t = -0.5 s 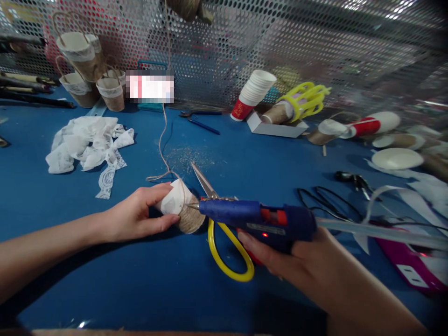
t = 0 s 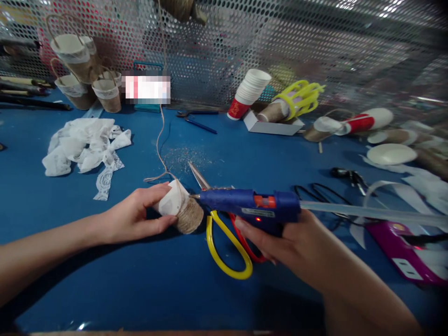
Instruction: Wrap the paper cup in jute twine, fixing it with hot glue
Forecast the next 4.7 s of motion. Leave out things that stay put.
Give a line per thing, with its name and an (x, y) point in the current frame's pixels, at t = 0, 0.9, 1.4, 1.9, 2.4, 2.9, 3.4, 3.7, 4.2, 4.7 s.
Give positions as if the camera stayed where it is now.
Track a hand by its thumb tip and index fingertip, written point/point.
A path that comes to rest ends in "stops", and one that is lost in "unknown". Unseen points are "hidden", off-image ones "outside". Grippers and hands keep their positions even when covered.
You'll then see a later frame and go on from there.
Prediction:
white paper cup half wrapped in twine: (181, 207) (181, 206) (182, 207) (183, 208) (185, 214) (185, 225) (186, 215) (186, 217) (187, 220) (192, 214)
blue hot glue gun: (255, 206) (259, 211) (249, 199) (250, 162) (245, 164) (240, 166) stops
jute twine strand: (161, 159) (161, 159) (161, 159) (161, 159) (161, 159) (157, 159) (179, 156) (184, 154) (183, 159) (184, 157)
left hand: (175, 217)/(179, 214) (175, 215)/(176, 213) (174, 217)/(174, 215) (174, 221)/(177, 218) (176, 231)/(181, 227) (177, 237)/(176, 237) (178, 227)/(183, 218) (178, 230)/(185, 220) (177, 236)/(179, 231) (169, 198)/(173, 201)
right hand: (236, 224)/(261, 253) (239, 230)/(252, 255) (234, 214)/(255, 237) (241, 166)/(245, 178) (208, 162)/(205, 173) (172, 194)/(168, 195) (204, 191)/(210, 194) (203, 192)/(207, 195) (200, 195)/(202, 204) (206, 189)/(210, 203)

